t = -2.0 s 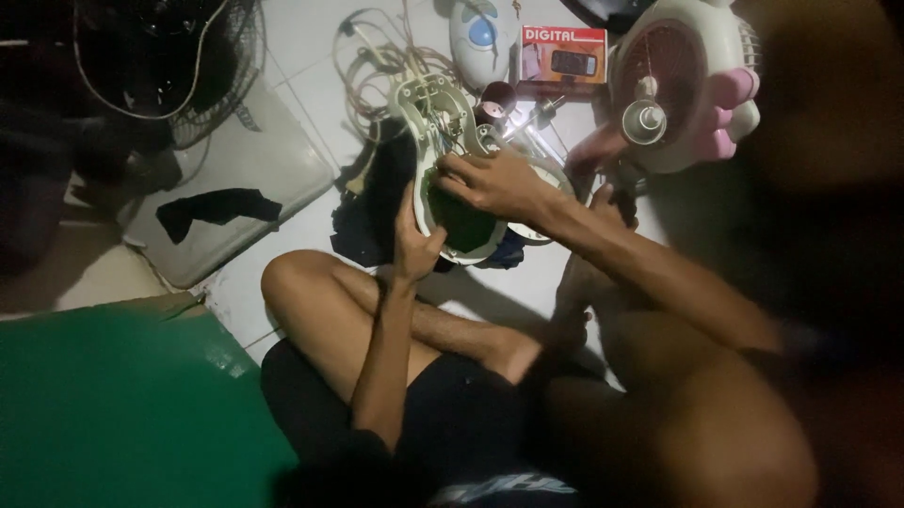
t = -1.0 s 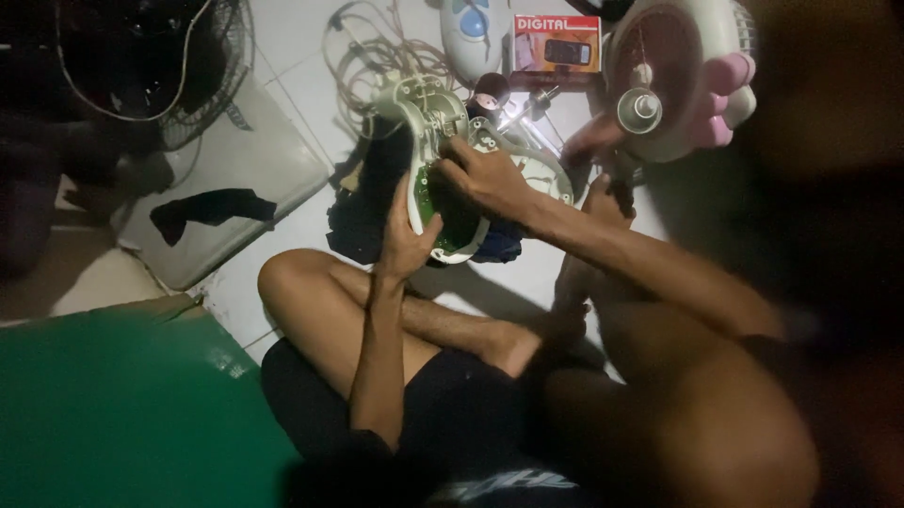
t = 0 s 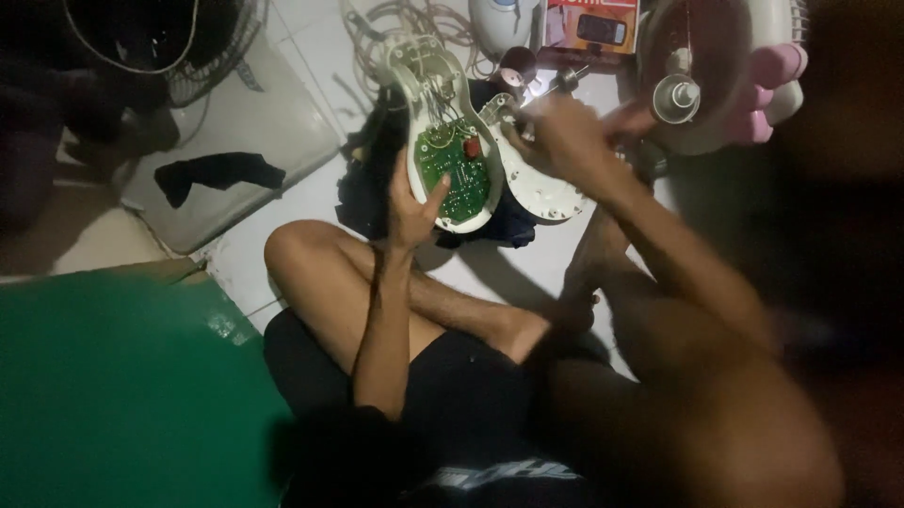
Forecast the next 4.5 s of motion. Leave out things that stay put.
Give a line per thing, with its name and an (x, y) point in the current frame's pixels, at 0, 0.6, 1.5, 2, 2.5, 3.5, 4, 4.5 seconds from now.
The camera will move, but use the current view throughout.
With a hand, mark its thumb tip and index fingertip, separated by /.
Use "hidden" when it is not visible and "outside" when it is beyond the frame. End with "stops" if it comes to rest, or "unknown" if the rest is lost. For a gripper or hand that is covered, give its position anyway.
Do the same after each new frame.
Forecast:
black-handled screwdriver: hidden hidden hidden (508, 213) (511, 159) (505, 146) stops
left hand: (446, 180)/(428, 141) (411, 166)/(411, 138) (453, 166)/(428, 132) (442, 171)/(417, 137) (435, 170)/(420, 135) (434, 153)/(416, 126) stops
right hand: (513, 126)/(505, 107) (503, 261)/(513, 248) (539, 232)/(516, 225) (500, 241)/(526, 232) (535, 173)/(532, 141) (540, 160)/(526, 123) stops

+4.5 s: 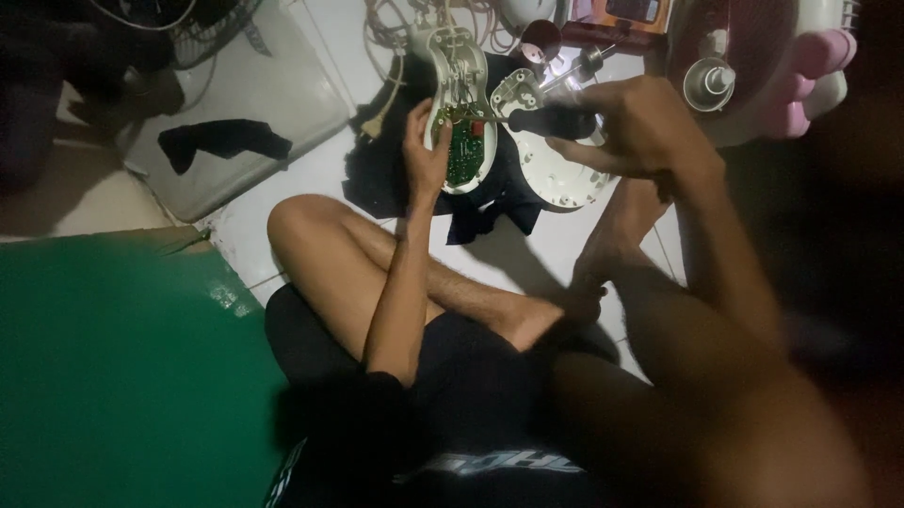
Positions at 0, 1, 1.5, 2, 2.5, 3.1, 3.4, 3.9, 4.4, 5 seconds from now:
left hand: (450, 130)/(431, 101) (451, 130)/(430, 103) (450, 135)/(433, 103) (451, 134)/(432, 103) (451, 135)/(435, 103) (452, 135)/(433, 103) (454, 134)/(420, 101) (456, 138)/(455, 111) (452, 135)/(450, 111) (453, 131)/(452, 119)
right hand: (562, 137)/(550, 98) (564, 138)/(553, 101) (566, 142)/(553, 102) (562, 143)/(552, 105) (563, 141)/(554, 105) (529, 145)/(571, 107) (550, 141)/(570, 66) (546, 110)/(583, 135) (536, 133)/(582, 107) (551, 155)/(571, 109)

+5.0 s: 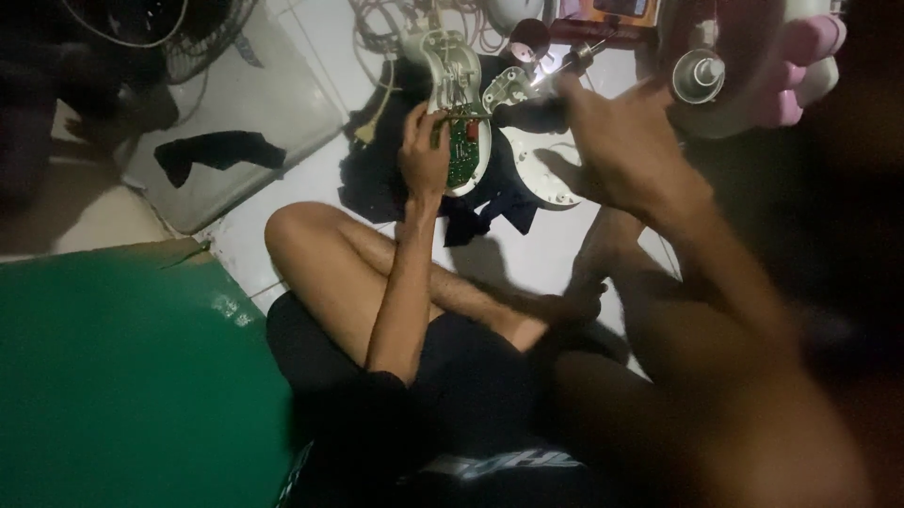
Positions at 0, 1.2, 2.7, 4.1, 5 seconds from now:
black-handled screwdriver: (513, 116) (502, 120) (522, 173) (513, 194) (526, 159)
left hand: (444, 127)/(442, 116) (443, 124)/(440, 110) (447, 123)/(444, 116) (444, 141)/(449, 136) (457, 128)/(457, 122)
right hand: (542, 148)/(560, 101) (509, 133)/(544, 81) (518, 169)/(505, 88) (508, 195)/(514, 194) (513, 167)/(512, 162)

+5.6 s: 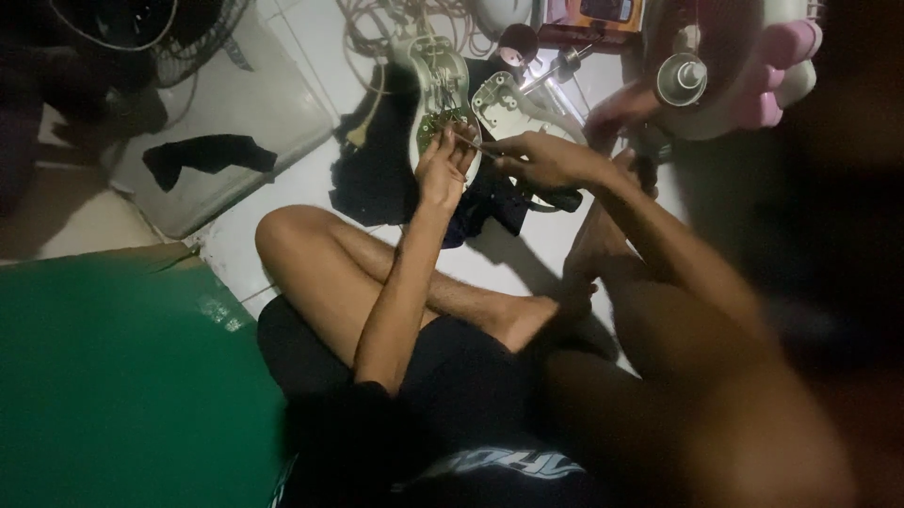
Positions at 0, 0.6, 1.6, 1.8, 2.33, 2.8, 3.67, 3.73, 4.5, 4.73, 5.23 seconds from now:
black-handled screwdriver: (518, 169) (513, 155) (493, 145) (496, 145) (494, 144) (497, 147) (504, 148) (507, 147) (530, 201) stops
left hand: (446, 130)/(449, 123) (444, 129)/(448, 121) (441, 136)/(447, 126) (438, 134)/(449, 128) (442, 131)/(449, 124) (444, 132)/(454, 128) (452, 134)/(466, 132) (458, 138)/(471, 135) (486, 170)/(509, 161) (484, 167)/(502, 157) (483, 163)/(500, 152)
right hand: (501, 162)/(491, 161) (524, 192)/(507, 157) (522, 156)/(514, 125) (507, 157)/(539, 136) (532, 157)/(510, 135) (537, 156)/(531, 137) (521, 168)/(549, 151) (521, 169)/(540, 134) (648, 167)/(575, 211) (540, 223)/(583, 225) (520, 227)/(573, 229)

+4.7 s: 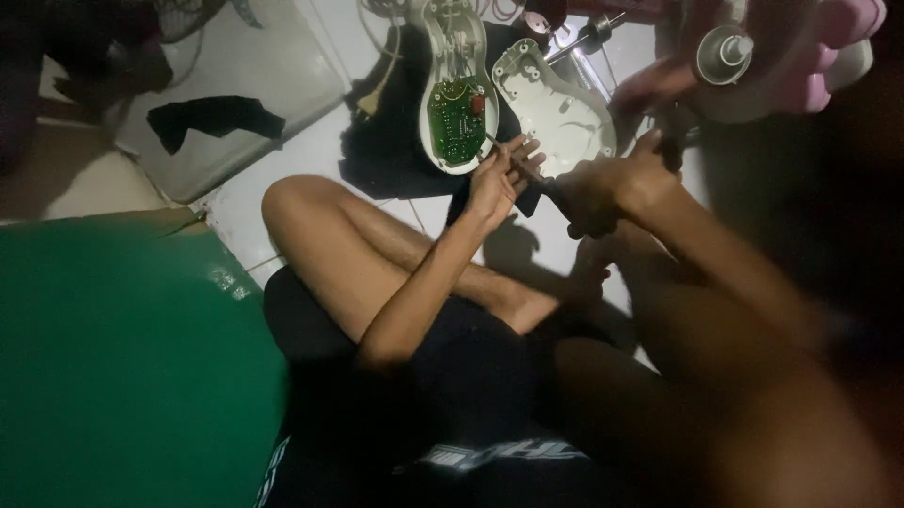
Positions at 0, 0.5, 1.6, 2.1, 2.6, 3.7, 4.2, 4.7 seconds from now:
black-handled screwdriver: (545, 183) (544, 181) (546, 181) (544, 181) (547, 181) (547, 180) (546, 179) (541, 152)
left hand: (501, 145)/(520, 135) (500, 140)/(519, 130) (500, 140)/(520, 130) (499, 139)/(518, 131) (502, 141)/(519, 132) (500, 141)/(518, 132) (501, 139)/(518, 131) (500, 125)/(515, 130)
right hand: (557, 206)/(602, 211) (536, 208)/(591, 214) (567, 220)/(588, 214) (559, 214)/(587, 209) (562, 219)/(588, 210) (559, 205)/(589, 199) (570, 218)/(582, 210) (569, 163)/(570, 139)

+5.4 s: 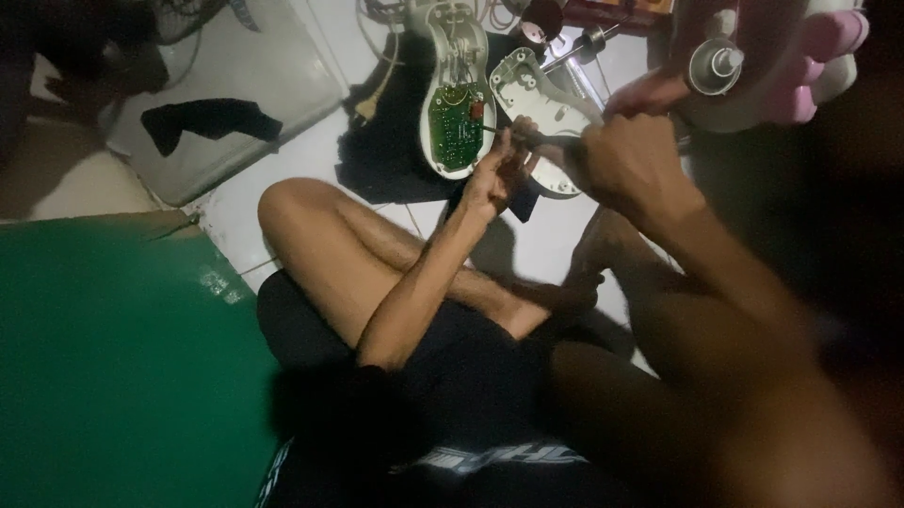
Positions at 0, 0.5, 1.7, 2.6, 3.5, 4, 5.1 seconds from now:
black-handled screwdriver: (548, 141) (547, 139) (545, 143) (542, 142) (542, 146) (519, 154) (516, 155)
left hand: (502, 133)/(514, 125) (504, 131)/(519, 121) (524, 141)/(532, 132) (431, 110)/(434, 110) (415, 102)/(420, 88) (419, 101)/(444, 105) (420, 102)/(428, 90)
right hand: (581, 162)/(602, 165) (581, 161)/(594, 159) (573, 147)/(584, 152) (580, 158)/(572, 138) (552, 149)/(576, 167) (549, 175)/(541, 154) (552, 178)/(552, 163)

